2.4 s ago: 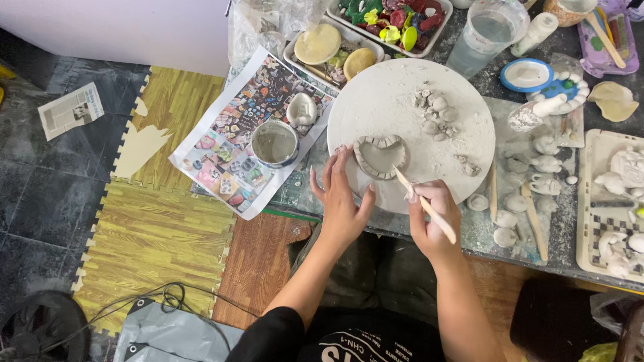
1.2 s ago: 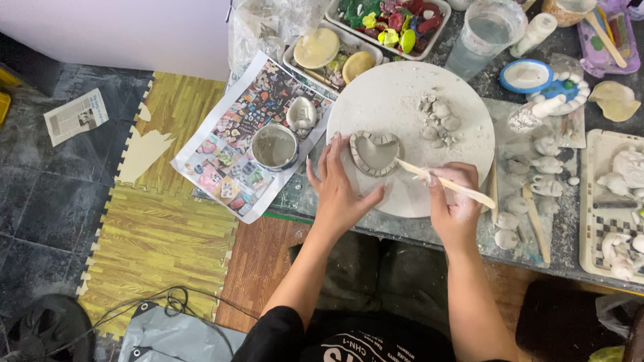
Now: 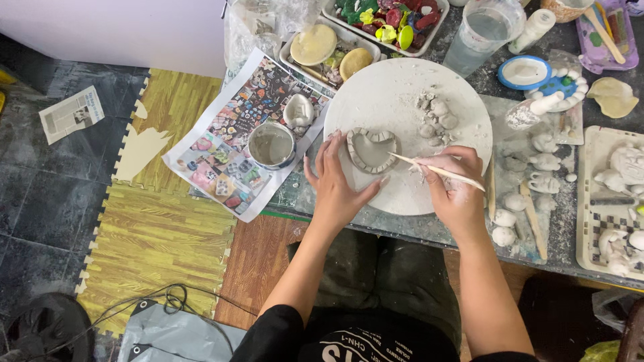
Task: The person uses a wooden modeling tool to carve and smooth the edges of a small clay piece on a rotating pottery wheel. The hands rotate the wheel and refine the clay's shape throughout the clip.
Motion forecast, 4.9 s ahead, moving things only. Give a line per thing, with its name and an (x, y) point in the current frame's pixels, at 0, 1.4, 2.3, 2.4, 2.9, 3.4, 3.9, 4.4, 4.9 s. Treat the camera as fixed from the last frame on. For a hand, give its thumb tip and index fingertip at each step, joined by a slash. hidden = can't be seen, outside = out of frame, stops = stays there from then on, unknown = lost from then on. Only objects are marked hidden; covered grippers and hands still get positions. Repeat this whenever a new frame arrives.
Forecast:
heart-shaped clay dish: (371, 151) (370, 149) (369, 146) (369, 147) (368, 148) (371, 155) (373, 158) (370, 155) (367, 122)
flat wooden modeling tool: (437, 171) (442, 153) (441, 144) (440, 143) (474, 123) (444, 155) (433, 159) (474, 147) (479, 148)
left hand: (383, 184)/(341, 135) (377, 185)/(338, 134) (368, 184)/(334, 127) (369, 184)/(335, 126) (370, 183)/(335, 128) (377, 192)/(339, 140) (380, 196)/(340, 147) (376, 194)/(337, 146) (362, 172)/(325, 128)
right hand: (422, 169)/(420, 162) (429, 155)/(427, 147) (430, 148)/(426, 142) (428, 148)/(424, 142) (455, 124)/(455, 119) (426, 144)/(436, 152) (417, 147)/(426, 155) (457, 135)/(459, 136) (469, 147)/(471, 141)

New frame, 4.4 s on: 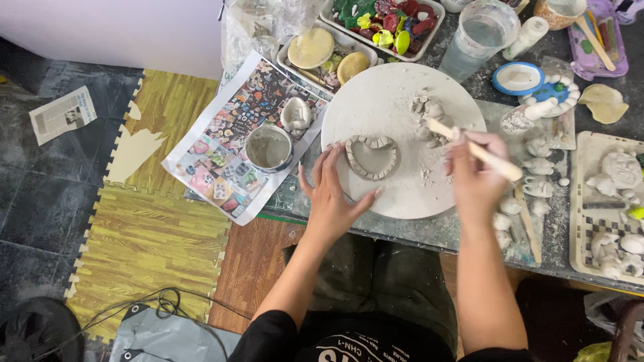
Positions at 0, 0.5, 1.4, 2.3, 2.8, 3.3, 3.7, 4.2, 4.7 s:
heart-shaped clay dish: (371, 158) (368, 125) (372, 114) (368, 124) (367, 144) (382, 171) (391, 171) (401, 173) (399, 172)
flat wooden modeling tool: (474, 150) (479, 151) (436, 146) (466, 148) (483, 161) (492, 179) (515, 189) (462, 199) (433, 198)
left hand: (377, 196)/(338, 148) (363, 174)/(326, 130) (357, 156)/(332, 116) (364, 176)/(332, 133) (374, 185)/(333, 128) (356, 167)/(345, 138) (357, 178)/(353, 150) (376, 169)/(380, 143) (376, 170)/(378, 139)
right hand: (457, 138)/(459, 139) (470, 151)/(471, 145) (433, 144)/(435, 139) (460, 144)/(464, 145) (478, 159)/(485, 154) (499, 170)/(481, 167) (511, 196)/(501, 175) (448, 191)/(454, 189) (419, 185)/(433, 194)

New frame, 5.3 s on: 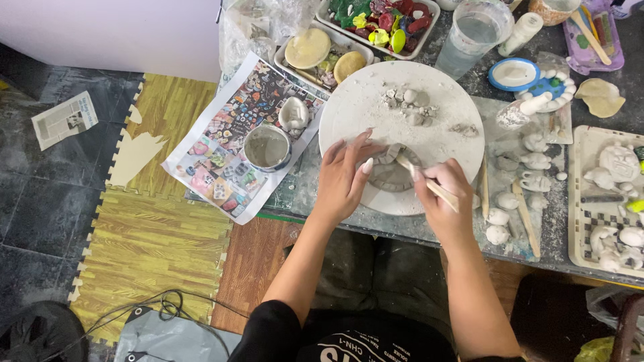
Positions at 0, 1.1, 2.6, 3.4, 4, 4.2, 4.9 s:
heart-shaped clay dish: (393, 169) (382, 162) (376, 162) stops
flat wooden modeling tool: (428, 182) (423, 177) (459, 181) (399, 168) (472, 175) (465, 177) (428, 143)
left hand: (370, 161)/(370, 130) (338, 175)/(349, 153) (330, 155)/(339, 146) (332, 155)/(332, 151) (347, 153)/(346, 137) (358, 152)/(359, 131) (345, 150)/(351, 134)
right hand: (414, 175)/(423, 183) (420, 171)/(420, 175) (460, 171)/(464, 173) (400, 164)/(408, 171) (481, 181)/(476, 173) (469, 190)/(468, 175) (499, 191)/(507, 189)

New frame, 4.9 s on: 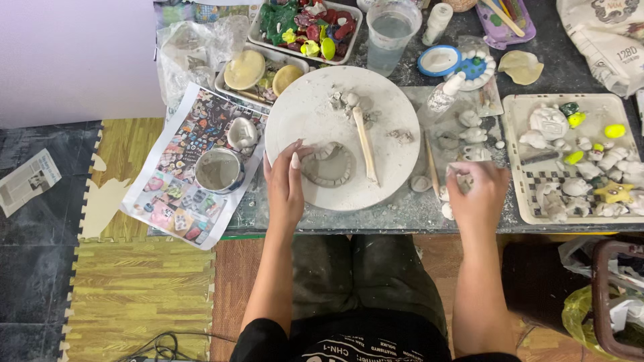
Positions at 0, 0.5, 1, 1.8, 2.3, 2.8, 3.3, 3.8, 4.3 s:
heart-shaped clay dish: (327, 165) (328, 166) (331, 165) (352, 165) (351, 165) (349, 166) (343, 168) (328, 168) (326, 168)
thin pointed wooden stick: (432, 166) (439, 150) (381, 180) (367, 183) (367, 178) (364, 180) (385, 170) (416, 158) (358, 161)
left hand: (295, 159)/(299, 144) (285, 165)/(292, 146) (284, 174)/(291, 152) (298, 186)/(288, 163) (297, 185)/(288, 163) (296, 184)/(295, 165) (288, 180)/(295, 162) (309, 160)/(311, 137) (301, 148)/(298, 122)
right hand: (448, 171)/(455, 168) (436, 161)/(446, 162) (396, 192)/(396, 179) (369, 191)/(373, 184) (369, 190)/(374, 184) (369, 193)/(372, 186) (392, 178)/(393, 168) (421, 168)/(423, 151) (367, 171)/(368, 164)

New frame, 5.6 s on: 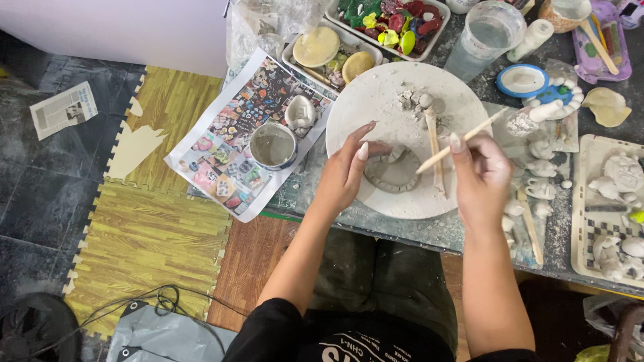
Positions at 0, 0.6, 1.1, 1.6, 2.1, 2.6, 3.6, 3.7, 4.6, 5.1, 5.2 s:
heart-shaped clay dish: (392, 168) (392, 168) (392, 168) (392, 168) (392, 168) (392, 168) (380, 158) (379, 156) (374, 136) stops
flat wooden modeling tool: (435, 151) (435, 151) (435, 151) (435, 151) (435, 151) (435, 151) (510, 190) (501, 190) (484, 160) (430, 150) (427, 150)
thin pointed wooden stick: (461, 141) (425, 140) (416, 136) (426, 135) (494, 152) (420, 171) stops
left hand: (366, 145)/(374, 123) (369, 149)/(377, 127) (369, 149)/(377, 125) (369, 149)/(377, 127) (341, 125)/(344, 131) (335, 121)/(347, 126) (382, 186)/(346, 127) (376, 189)/(346, 130) (348, 149)/(335, 117) stops
right hand: (457, 142)/(456, 144) (423, 137)/(427, 137) (416, 135)/(421, 131) (428, 132)/(429, 132) (485, 150)/(516, 134) (433, 144)/(452, 151) (489, 177)/(488, 173) (480, 180)/(480, 174) (463, 161)/(466, 152) (418, 154)/(419, 145) (415, 154)/(417, 146)

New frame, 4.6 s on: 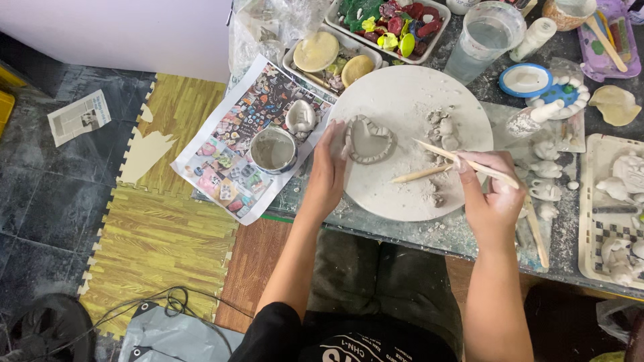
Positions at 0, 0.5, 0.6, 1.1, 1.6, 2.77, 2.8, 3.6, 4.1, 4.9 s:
heart-shaped clay dish: (369, 141) (367, 142) (367, 142) (367, 144) (370, 150) (375, 164) stops
flat wooden modeling tool: (468, 164) (419, 155) (417, 155) (424, 156) (428, 153) (427, 181) (424, 182) (399, 184) (400, 182) (400, 188)
left hand: (346, 154)/(333, 123) (343, 155)/(335, 127) (343, 155)/(335, 127) (347, 158)/(336, 132) (350, 173)/(337, 144) (338, 163)/(341, 142) stops
right hand: (459, 165)/(462, 157) (414, 158)/(415, 150) (412, 159)/(413, 150) (420, 158)/(423, 151) (429, 157)/(431, 151) (419, 179)/(421, 173) (414, 180)/(415, 174) (390, 177)/(399, 181) (391, 183)/(399, 180) (391, 184)/(399, 183)

